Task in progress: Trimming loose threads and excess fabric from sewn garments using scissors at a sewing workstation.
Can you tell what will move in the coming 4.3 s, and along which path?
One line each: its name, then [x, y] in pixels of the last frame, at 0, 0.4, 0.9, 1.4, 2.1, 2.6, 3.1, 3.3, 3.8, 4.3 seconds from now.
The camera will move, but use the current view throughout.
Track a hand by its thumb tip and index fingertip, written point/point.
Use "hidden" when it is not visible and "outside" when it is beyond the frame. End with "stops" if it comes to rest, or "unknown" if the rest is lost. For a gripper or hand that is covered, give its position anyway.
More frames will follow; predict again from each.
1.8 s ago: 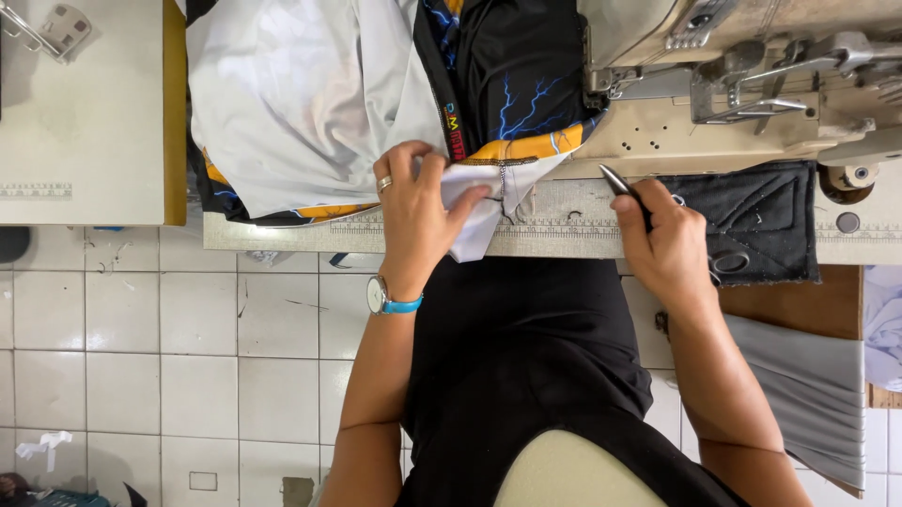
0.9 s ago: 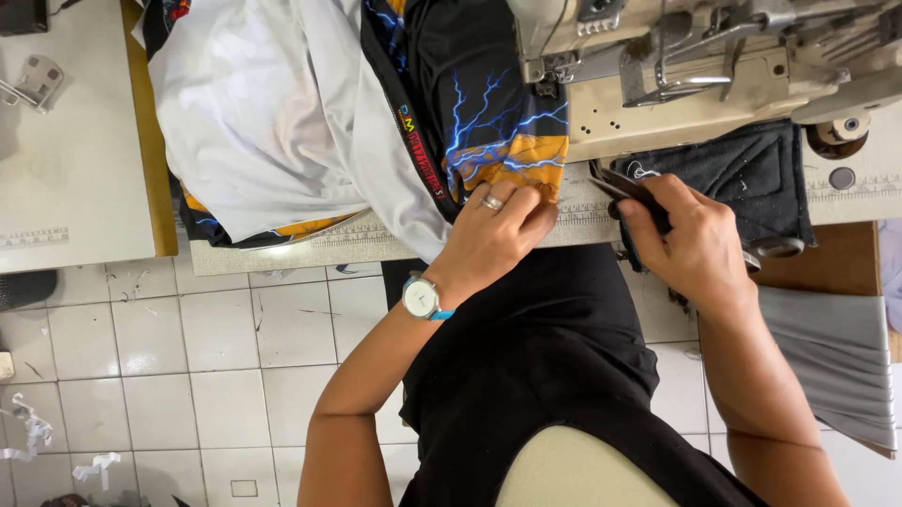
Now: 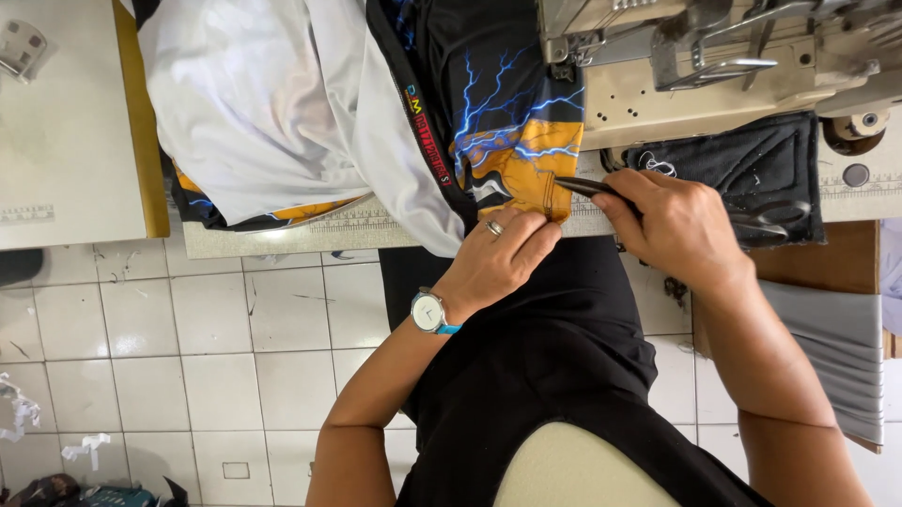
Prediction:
large metal scissors: [676, 208] [690, 222] [719, 221] [678, 230] [685, 236] [686, 234] [719, 185] [723, 171] stops
black, white and orange lightning-print jersey: [374, 115] [373, 120] [370, 117] [370, 128] [369, 130] [372, 127] [377, 104] [382, 97] [382, 80] [375, 69]
left hand: [549, 227]/[560, 229] [553, 236]/[561, 240] [556, 202]/[562, 215] [555, 230]/[559, 230] [566, 244]/[572, 243] [578, 266]/[578, 256] [562, 260]/[556, 265] [597, 286]/[594, 283] [562, 176]/[557, 131] [549, 115]/[545, 73]
right hand: [600, 201]/[609, 190] [599, 220]/[622, 203] [626, 208]/[652, 191] [588, 236]/[615, 213] [601, 228]/[611, 215] [607, 225]/[618, 217] [622, 210]/[632, 164] [575, 238]/[560, 233] [576, 261]/[563, 262] [586, 191]/[577, 193]

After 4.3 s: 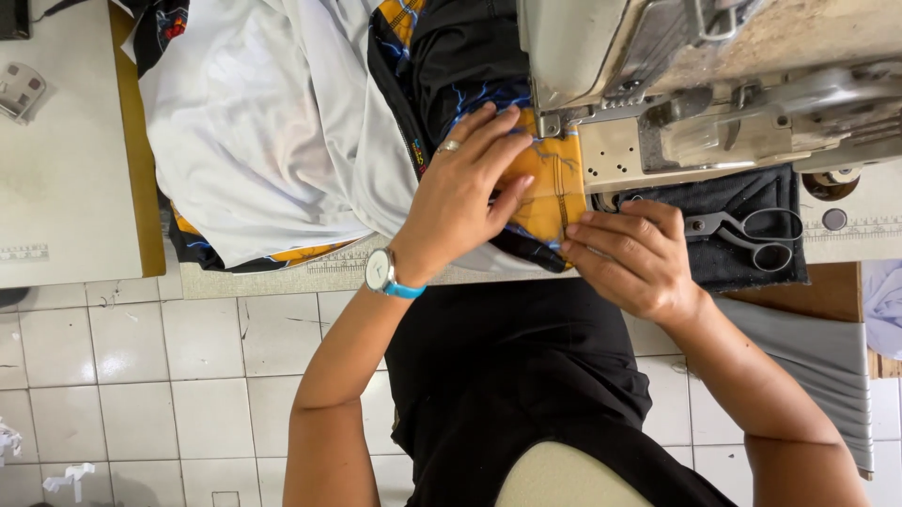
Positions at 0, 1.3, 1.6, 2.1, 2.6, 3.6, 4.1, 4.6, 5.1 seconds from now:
large metal scissors: [700, 225] [700, 225] [700, 225] [700, 225] [700, 225] [660, 233] [619, 209] [641, 268] [587, 267]
black, white and orange lightning-print jersey: [369, 135] [343, 128] [346, 124] [348, 110] [320, 124] [320, 155] [321, 145] [327, 137] [312, 142]
left hand: [536, 175]/[532, 136] [523, 49]/[519, 49] [527, 45]/[521, 45] [526, 40]/[526, 22] [466, 57]/[449, 36] [511, 158]/[503, 166] [510, 155]/[502, 167] [471, 145]/[489, 118] [436, 183]/[417, 183]
right hand: [572, 251]/[565, 252] [643, 194]/[650, 170] [883, 192]/[885, 176] unknown

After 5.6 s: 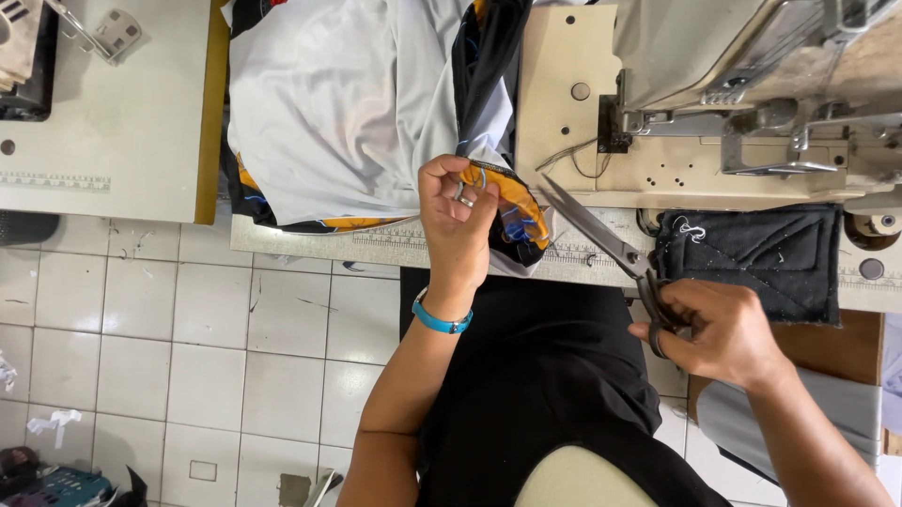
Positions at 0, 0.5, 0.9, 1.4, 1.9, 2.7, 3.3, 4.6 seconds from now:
large metal scissors: [630, 258] [637, 259] [646, 261] [667, 262] [655, 266] [647, 270] [656, 273] [667, 274]
black, white and orange lightning-print jersey: [383, 118] [389, 121] [391, 121] [391, 123] [394, 125] [394, 128] stops
left hand: [494, 187]/[467, 169] [511, 211]/[470, 171] [513, 218]/[470, 175] [513, 221]/[467, 174] [520, 228]/[471, 182] [521, 229]/[472, 179] [523, 238]/[469, 191] [525, 243]/[475, 193]
right hand: [636, 325]/[667, 319] [654, 304]/[688, 303] [658, 306]/[702, 309] [668, 308]/[714, 306] [663, 305]/[710, 314] [660, 314]/[700, 314] [664, 307]/[713, 322] [670, 315]/[714, 321]

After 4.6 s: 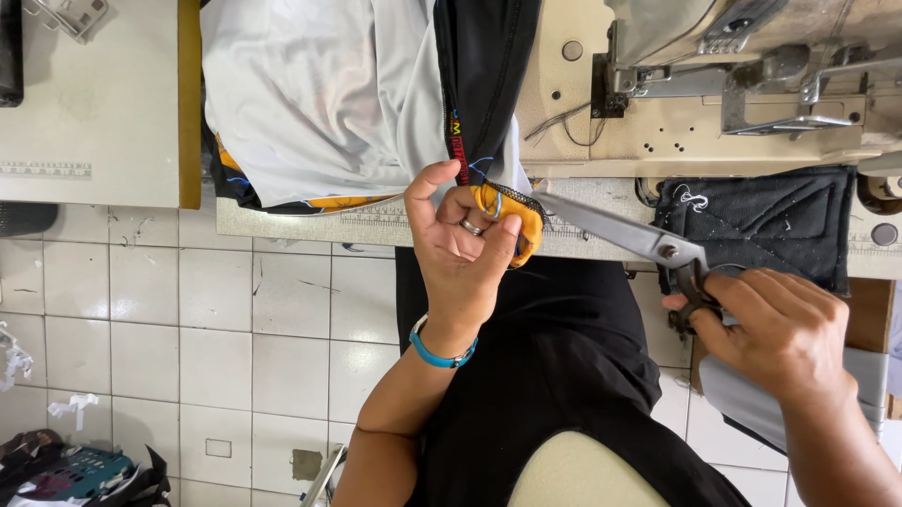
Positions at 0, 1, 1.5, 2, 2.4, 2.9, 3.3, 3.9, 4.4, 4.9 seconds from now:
large metal scissors: [665, 251] [746, 216] stops
black, white and orange lightning-print jersey: [371, 107] [403, 111] [409, 117] [408, 121] [403, 121] stops
left hand: [513, 223]/[458, 172] [562, 235]/[573, 184] [566, 244]/[549, 231] [571, 244]/[546, 237] [562, 237]/[536, 241] [545, 226]/[523, 230] [544, 230]/[525, 227] [490, 205]/[466, 213] [517, 218]/[487, 212] [530, 250]/[507, 273]
right hand: [669, 292]/[714, 297] [580, 235]/[584, 220] [609, 229]/[615, 210] [611, 232]/[608, 240] [632, 227]/[628, 234] [627, 257]/[619, 261] [584, 245]/[589, 234] [654, 190]/[644, 205] [570, 242]/[578, 237] [614, 227]/[606, 249]

